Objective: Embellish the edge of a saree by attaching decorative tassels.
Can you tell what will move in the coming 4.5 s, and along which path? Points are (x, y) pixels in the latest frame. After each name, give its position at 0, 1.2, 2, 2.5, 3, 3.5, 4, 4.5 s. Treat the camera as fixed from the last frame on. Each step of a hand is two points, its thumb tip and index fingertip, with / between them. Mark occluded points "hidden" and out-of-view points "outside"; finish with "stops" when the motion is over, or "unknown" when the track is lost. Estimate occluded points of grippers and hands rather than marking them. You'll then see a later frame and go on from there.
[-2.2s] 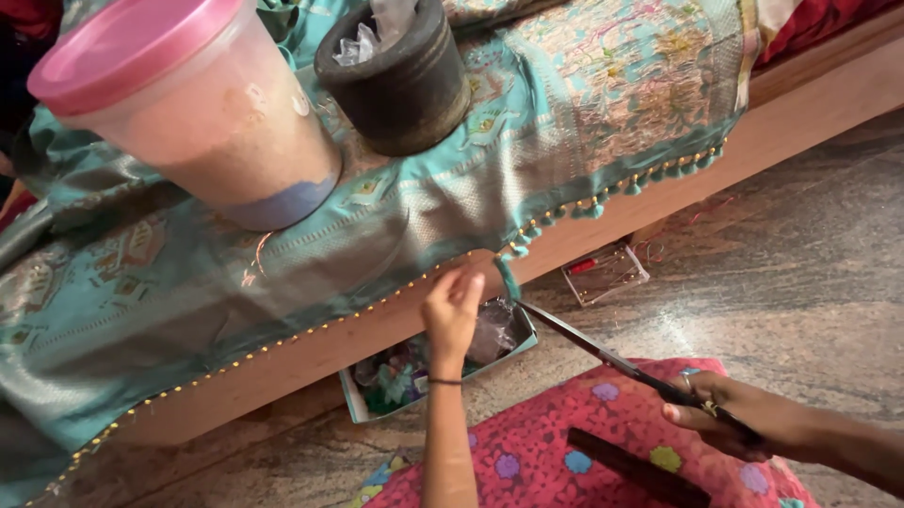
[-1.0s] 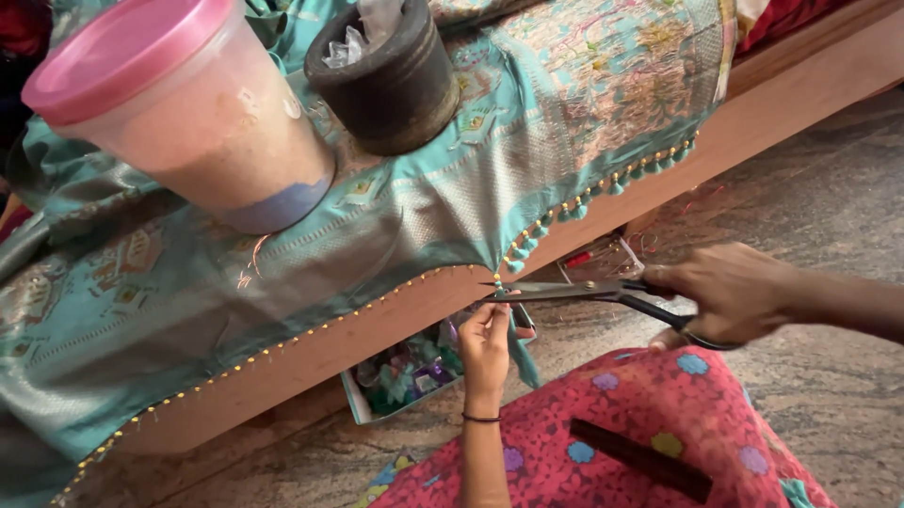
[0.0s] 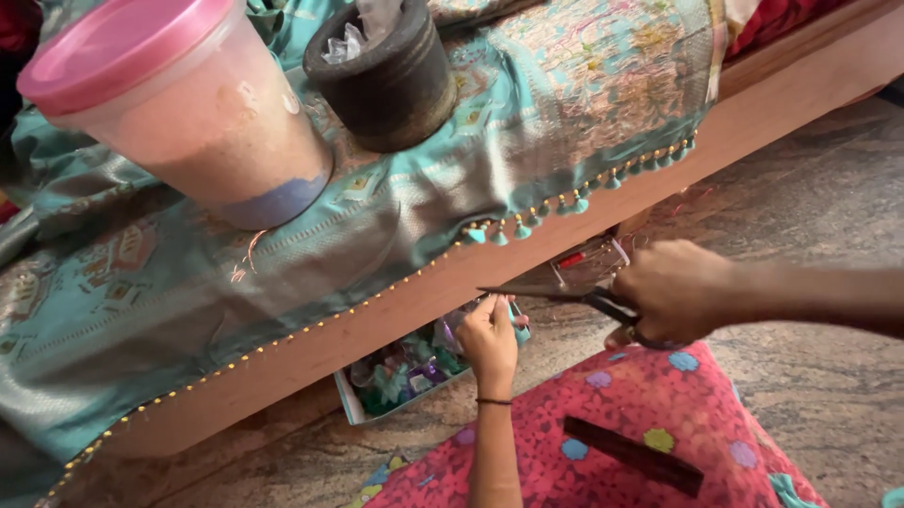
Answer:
teal thread bundle with needle: (520, 327) (558, 381) (629, 400) stops
teal saree with beaded tassel edge: (407, 206) (407, 206) (384, 221) (383, 209) (395, 213) (387, 210) (396, 211) (410, 219)
left hand: (503, 296)/(513, 301) (425, 343)/(431, 340) (482, 285)/(479, 271) (489, 262)/(491, 256) (491, 265)/(482, 242) (464, 273)/(482, 251) (495, 270)/(495, 263) (516, 270)/(513, 262)
right hand: (610, 348)/(649, 314) (640, 406)/(642, 405) (662, 162)/(638, 166) (713, 131)/(698, 128) (670, 258)/(665, 257) (563, 289)/(557, 283) (516, 248)/(510, 241) (545, 270)/(541, 263)

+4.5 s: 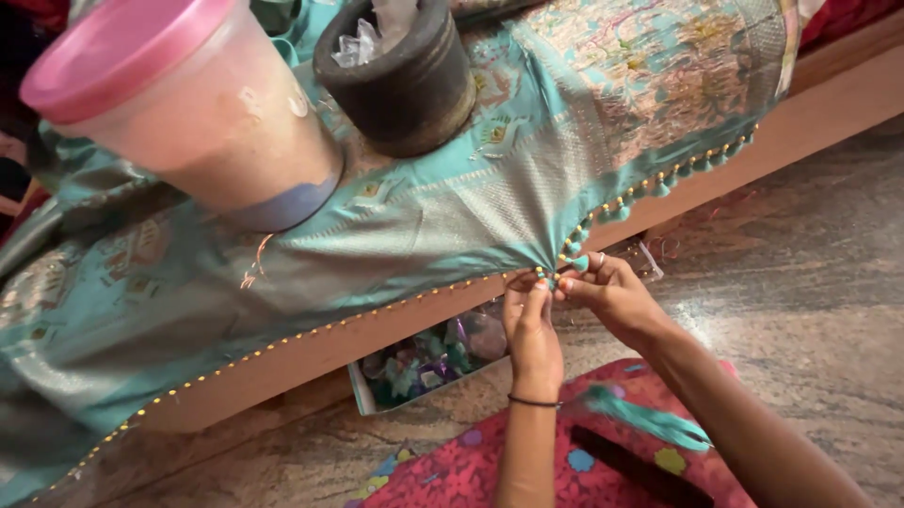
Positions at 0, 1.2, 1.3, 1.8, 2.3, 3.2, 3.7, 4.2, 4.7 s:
teal thread bundle with needle: (647, 419) (647, 419) (647, 419) (647, 419) (661, 417) (606, 357) (555, 300) (550, 299) (556, 305)
teal saree with beaded tassel edge: (429, 219) (434, 212) (435, 212) (440, 216) (433, 207) (442, 205) stops
left hand: (535, 280)/(532, 271) (534, 273)/(535, 261) (535, 273)/(535, 262) (514, 273)/(505, 258) (517, 263)/(521, 256) (525, 284)/(527, 278) (528, 295)/(528, 296) stops
right hand: (566, 281)/(562, 273) (653, 194)/(650, 196) (652, 197)/(648, 199) (685, 375)/(694, 378) (750, 471)/(726, 461) (571, 303)/(562, 292) (547, 280)/(541, 274) stops

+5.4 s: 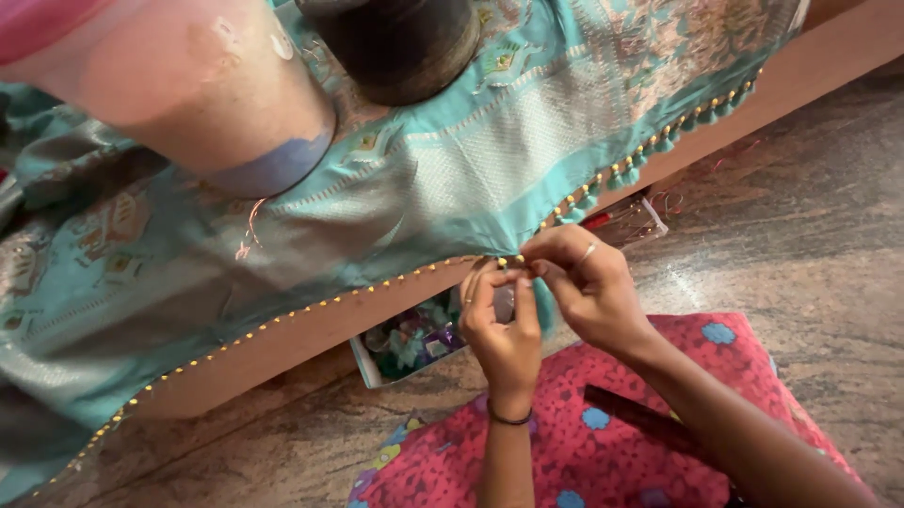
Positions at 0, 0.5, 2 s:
teal thread bundle with needle: (544, 305) hidden (515, 331)
teal saree with beaded tassel edge: (428, 175) (411, 183) (405, 196)
left hand: (523, 278)/(518, 279) (524, 286)/(525, 267) (483, 265)/(492, 243)
right hand: (536, 267)/(532, 255) (525, 285)/(524, 276) (491, 252)/(465, 253)

